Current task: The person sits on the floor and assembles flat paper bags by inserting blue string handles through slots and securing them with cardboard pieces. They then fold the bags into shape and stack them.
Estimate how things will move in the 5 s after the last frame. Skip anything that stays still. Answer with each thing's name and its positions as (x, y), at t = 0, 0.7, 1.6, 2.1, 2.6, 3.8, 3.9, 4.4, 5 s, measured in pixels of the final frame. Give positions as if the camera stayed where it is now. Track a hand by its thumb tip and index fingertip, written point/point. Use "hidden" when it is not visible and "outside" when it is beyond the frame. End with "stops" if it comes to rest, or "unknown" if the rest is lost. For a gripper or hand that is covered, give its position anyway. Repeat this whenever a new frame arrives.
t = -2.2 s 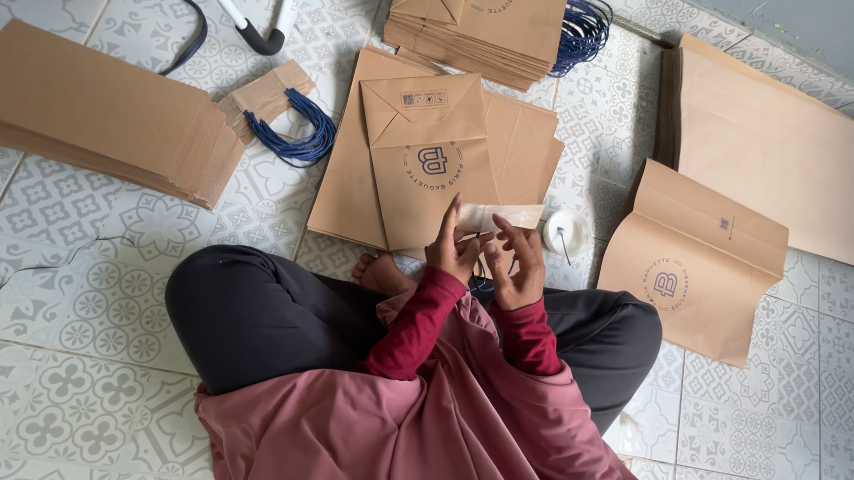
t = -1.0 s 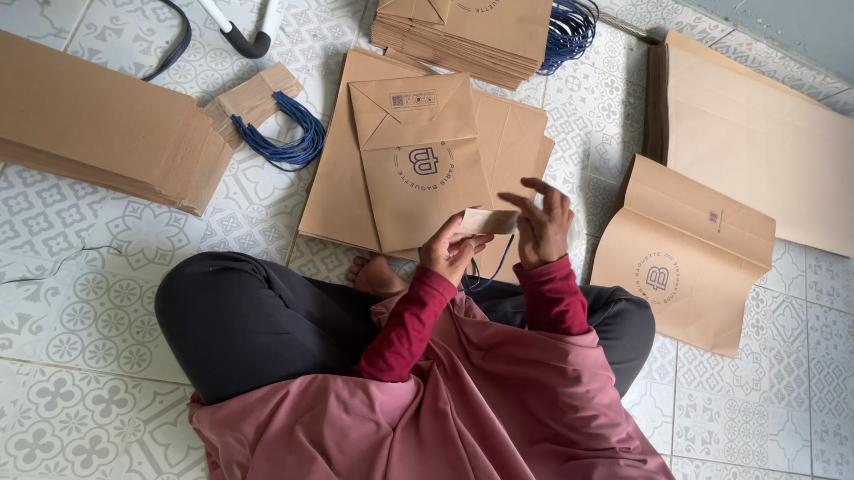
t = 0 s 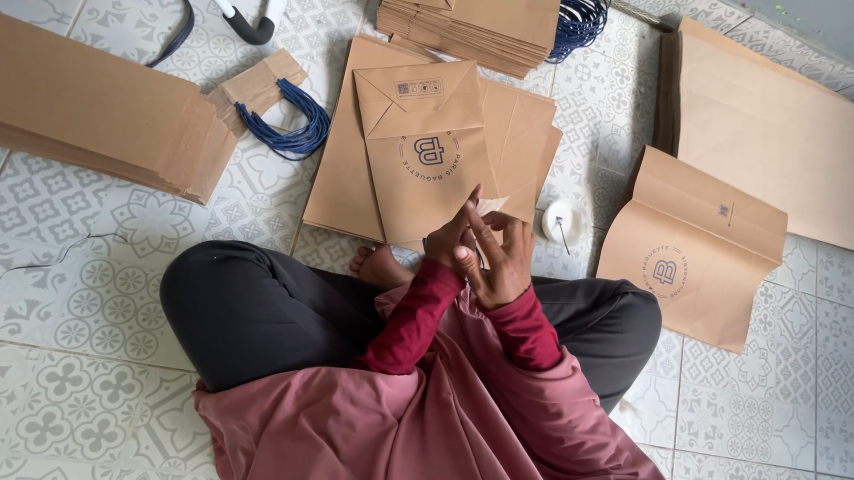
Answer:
blue string handle with cardboard strip: (486, 211) (476, 211) (555, 203) (511, 227) (457, 233) (451, 237) stops
left hand: (473, 232)/(470, 190) (458, 225)/(465, 181) (422, 241)/(416, 215) (419, 210)/(418, 211) (421, 208)/(420, 209) (426, 225)/(431, 219) (427, 226)/(432, 220) (424, 231)/(431, 232) (422, 237)/(430, 229)
right hand: (459, 248)/(468, 206) (513, 245)/(515, 250) (572, 241)/(572, 242) (539, 256)/(540, 258) (489, 255)/(492, 253) (484, 242)/(483, 238) stops

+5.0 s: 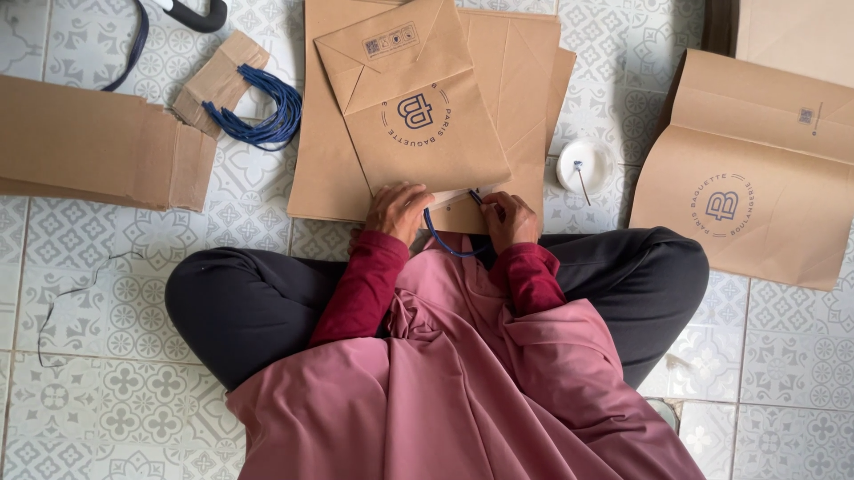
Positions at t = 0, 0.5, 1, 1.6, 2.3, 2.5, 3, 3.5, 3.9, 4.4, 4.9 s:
blue string handle with cardboard strip: (450, 204) (452, 207) (452, 209) (452, 209) (451, 214) (446, 211) (453, 175) (443, 143) (445, 139) stops
left hand: (421, 208)/(429, 198) (421, 210)/(420, 204) (419, 211)/(423, 191) (418, 213)/(430, 194) (421, 215)/(429, 202) (420, 212)/(430, 200) (411, 186)/(421, 176) (403, 156)/(406, 165) (405, 151)/(409, 161) (405, 155)/(411, 150) (405, 148)/(410, 154)
right hand: (489, 206)/(486, 202) (488, 207)/(485, 202) (487, 206)/(485, 202) (488, 207)/(484, 203) (482, 197)/(470, 190) (472, 196)/(464, 198) (482, 161)/(472, 149) (473, 142)/(475, 131) (481, 136)/(480, 123) (482, 135)/(479, 125) (482, 128)/(489, 122)

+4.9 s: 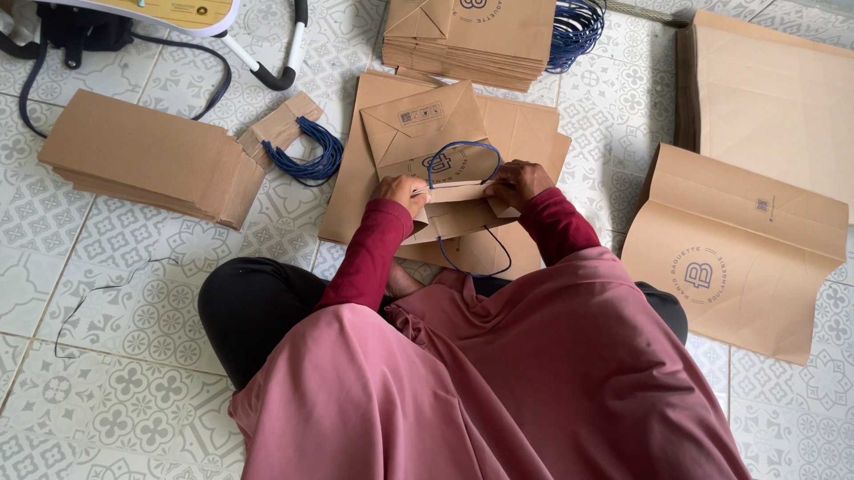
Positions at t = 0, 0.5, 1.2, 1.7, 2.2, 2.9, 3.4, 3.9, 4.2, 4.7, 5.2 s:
blue string handle with cardboard strip: (458, 189) (455, 187) (455, 182) (462, 207) (458, 281) (451, 287) (451, 287) (451, 287) (451, 287) (451, 287) (457, 290)
folded brown paper bag with logo: (436, 160) (436, 160) (437, 162) (434, 165) (432, 171) (434, 170) (434, 173) (434, 173) (434, 173) (434, 173) (441, 183)
left hand: (422, 196)/(426, 202) (413, 194)/(416, 202) (404, 194)/(412, 199) (417, 205)/(430, 200) (424, 256)/(450, 232) (439, 276)/(449, 243) (416, 231)/(419, 210) (438, 226)/(419, 197) (438, 227)/(424, 194) (440, 229)/(425, 197) (413, 222)/(392, 201)
right hand: (489, 188)/(495, 184) (484, 192)/(483, 179) (489, 184)/(490, 184) (487, 195)/(476, 189) (487, 244)/(461, 221) (440, 227)/(435, 198) (429, 235)/(433, 200) (422, 237)/(421, 199) (452, 223)/(457, 191) (443, 231)/(451, 199) (493, 248)/(513, 214)

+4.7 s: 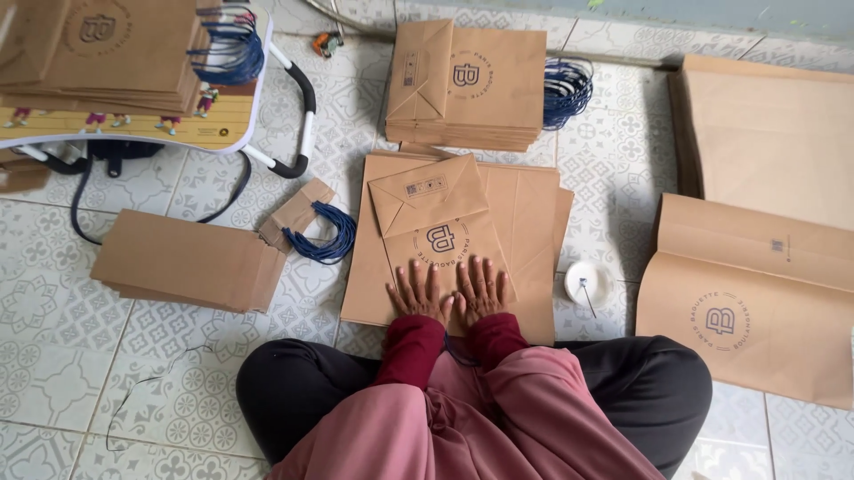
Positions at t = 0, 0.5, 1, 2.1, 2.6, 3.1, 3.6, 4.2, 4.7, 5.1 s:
blue string handle with cardboard strip: (460, 353) (473, 349) (522, 312) (608, 198) (586, 17) (564, 38) (566, 53) hidden hidden hidden
folded brown paper bag with logo: (440, 240) (449, 246) (455, 251) (478, 205) (472, 24) (467, 50) (467, 56) (469, 69) stops
left hand: (450, 296)/(434, 266) (426, 286)/(404, 268) (445, 303)/(427, 286) (401, 260)/(383, 240) (398, 81)/(374, 59) (407, 112)/(395, 88) (415, 128)/(394, 95) (400, 141)/(391, 103) (371, 218)/(369, 197) (369, 256)/(354, 232)
right hand: (454, 294)/(459, 264) (504, 303)/(520, 269) (537, 344)/(514, 283) (568, 233)/(564, 214) (556, 68)/(584, 56) (531, 104)/(547, 86) (530, 114)/(549, 95) unknown

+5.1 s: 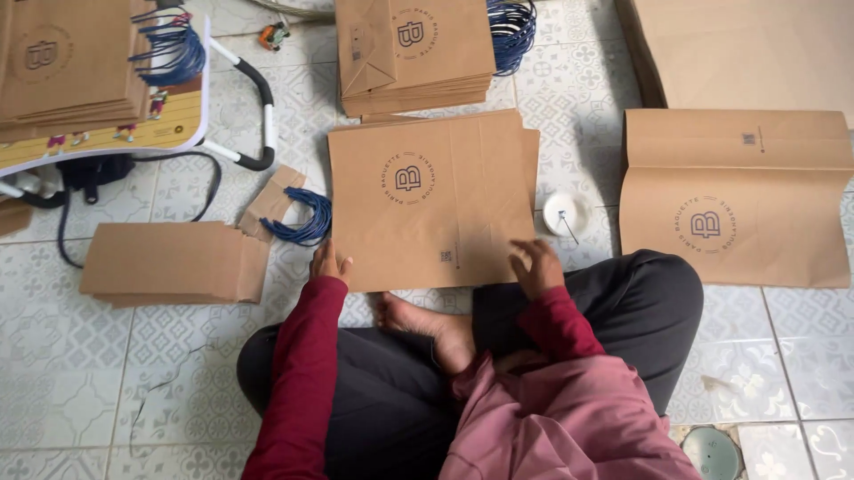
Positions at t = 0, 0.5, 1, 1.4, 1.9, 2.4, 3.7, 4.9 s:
flat unfolded brown paper bag with logo: (431, 203) (431, 203) (428, 201) (436, 203) (433, 196) (429, 201) (429, 151) (427, 172)
left hand: (350, 256)/(331, 236) (353, 256)/(332, 232) (352, 255)/(333, 237) (349, 256)/(332, 234) (333, 228)/(322, 219) (313, 211)/(311, 215) (350, 219)/(340, 224) (397, 236)/(387, 210)
right hand: (507, 260)/(507, 244) (504, 241)/(519, 206) (518, 218)/(524, 211) (529, 212)/(531, 213) (537, 209)/(536, 205) (534, 177)/(552, 189) (412, 218)/(406, 196) (415, 235)/(415, 206)

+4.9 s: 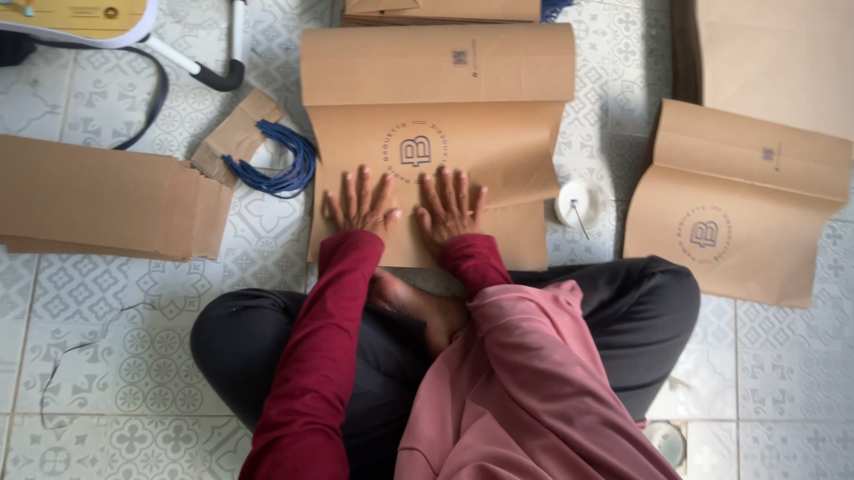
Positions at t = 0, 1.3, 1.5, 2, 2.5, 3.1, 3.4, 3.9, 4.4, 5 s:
flat unfolded brown paper bag with logo: (435, 136) (426, 137) (426, 134) (434, 178) (426, 172) (420, 162) (419, 167) (423, 177) stops
left hand: (394, 210)/(385, 177) (320, 213)/(308, 205) (315, 210)/(307, 201) (377, 217)/(361, 177) (426, 225)/(420, 197) (436, 227)/(418, 188) (409, 114)/(399, 80) (392, 102)/(388, 76) (370, 100)/(354, 72) (371, 102)/(355, 76)
right hand: (416, 212)/(419, 178) (518, 211)/(497, 184) (446, 224)/(434, 194) (436, 257)/(418, 249) (403, 181)/(397, 148) (387, 109)/(401, 72) (392, 113)/(402, 77) (400, 121)/(404, 87) (413, 113)/(418, 79) (477, 102)/(511, 75)

